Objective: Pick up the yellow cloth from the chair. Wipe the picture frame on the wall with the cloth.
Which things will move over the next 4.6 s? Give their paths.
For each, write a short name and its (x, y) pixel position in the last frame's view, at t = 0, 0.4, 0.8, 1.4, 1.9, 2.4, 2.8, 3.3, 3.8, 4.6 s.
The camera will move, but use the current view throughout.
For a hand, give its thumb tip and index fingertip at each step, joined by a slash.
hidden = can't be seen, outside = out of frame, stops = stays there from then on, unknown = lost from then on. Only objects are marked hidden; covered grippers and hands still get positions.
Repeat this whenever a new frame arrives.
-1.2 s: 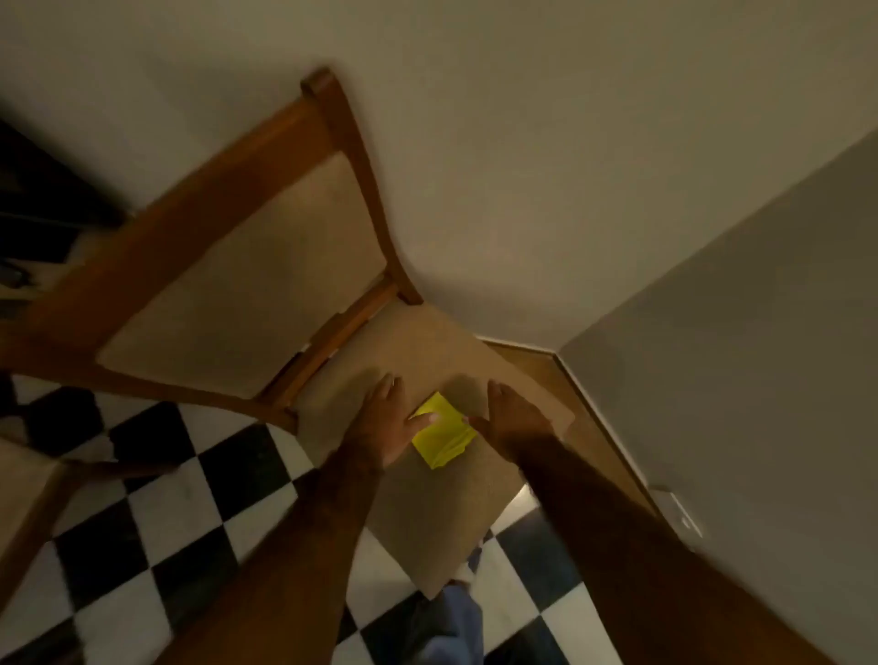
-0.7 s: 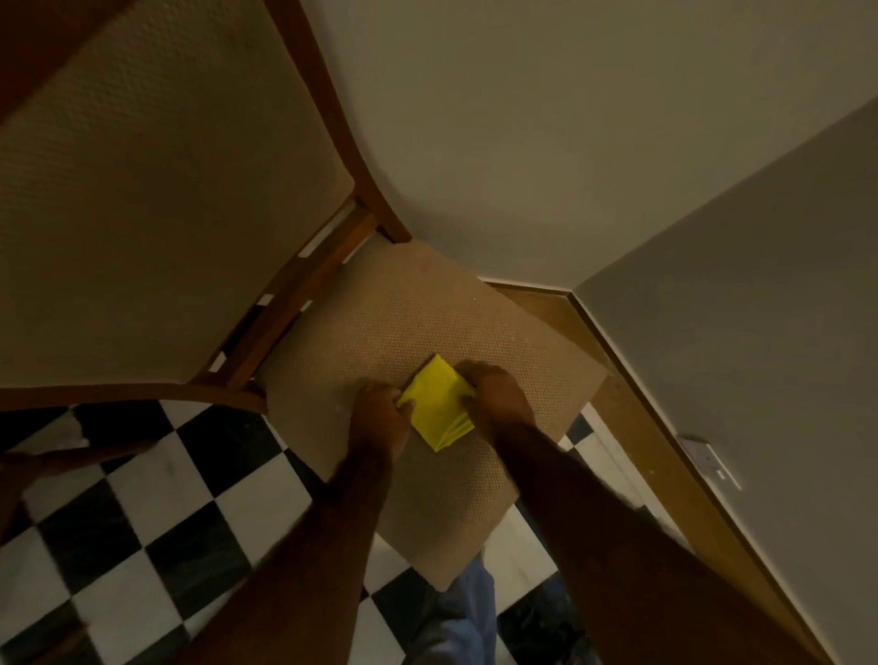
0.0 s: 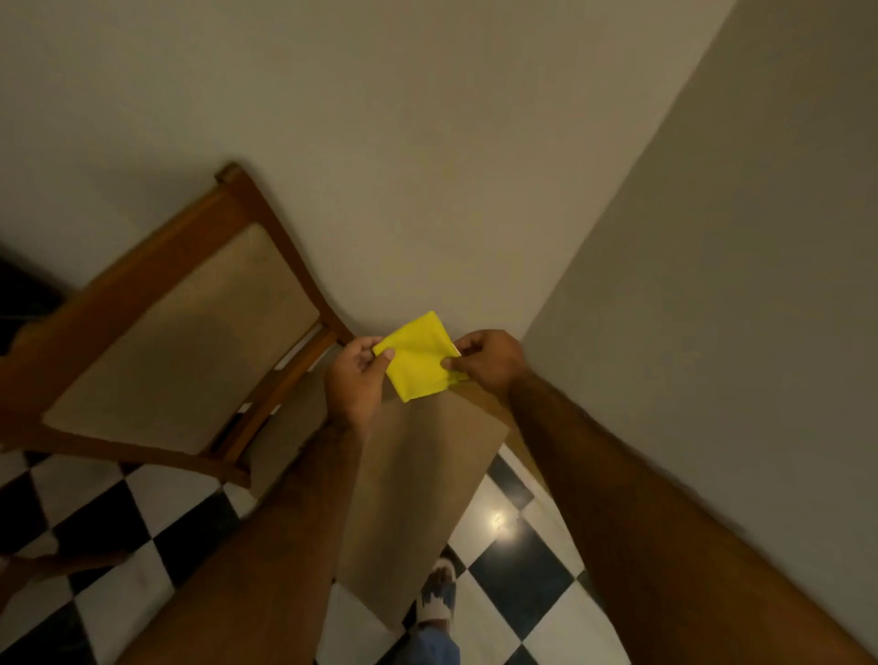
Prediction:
folded yellow cloth: (420, 357) (601, 215) hidden hidden hidden hidden hidden hidden hidden hidden
left hand: (391, 355)/(384, 344) (527, 205)/(516, 192) unknown
right hand: (444, 367)/(452, 358) (631, 243)/(636, 224) unknown

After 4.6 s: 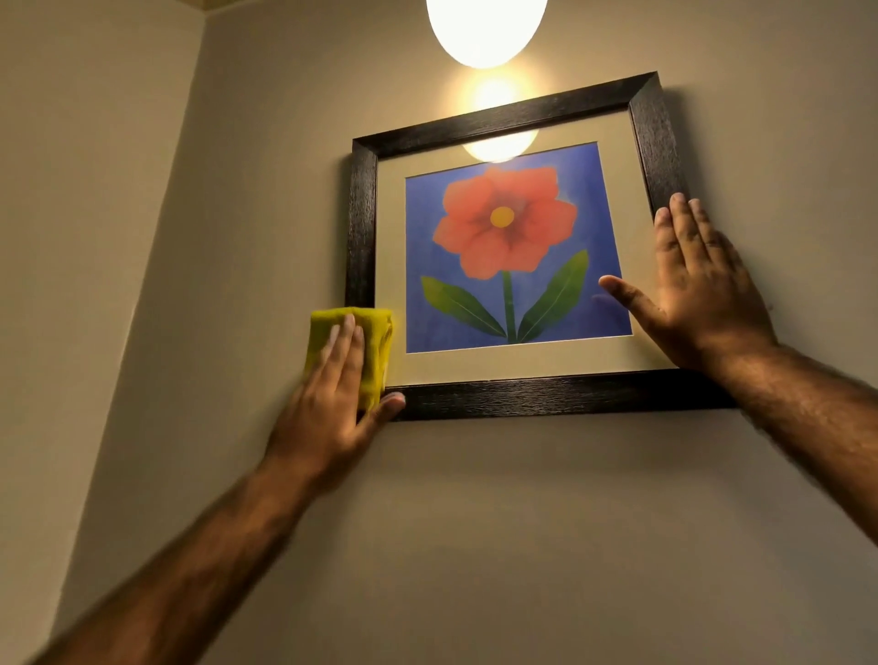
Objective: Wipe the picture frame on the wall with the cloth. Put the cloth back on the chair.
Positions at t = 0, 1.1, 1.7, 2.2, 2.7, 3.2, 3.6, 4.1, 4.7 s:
folded yellow cloth: (350, 357) (352, 353) (347, 357) (335, 366) (202, 530) outside hidden hidden hidden
left hand: (395, 394)/(357, 326) (375, 368)/(358, 324) (347, 333)/(326, 315) (319, 344)/(303, 334) (167, 520)/(159, 504) outside unknown
right hand: (610, 278)/(673, 208) (611, 277)/(675, 207) (610, 277)/(675, 207) (459, 362)/(489, 274) (200, 558)/(224, 548) outside unknown

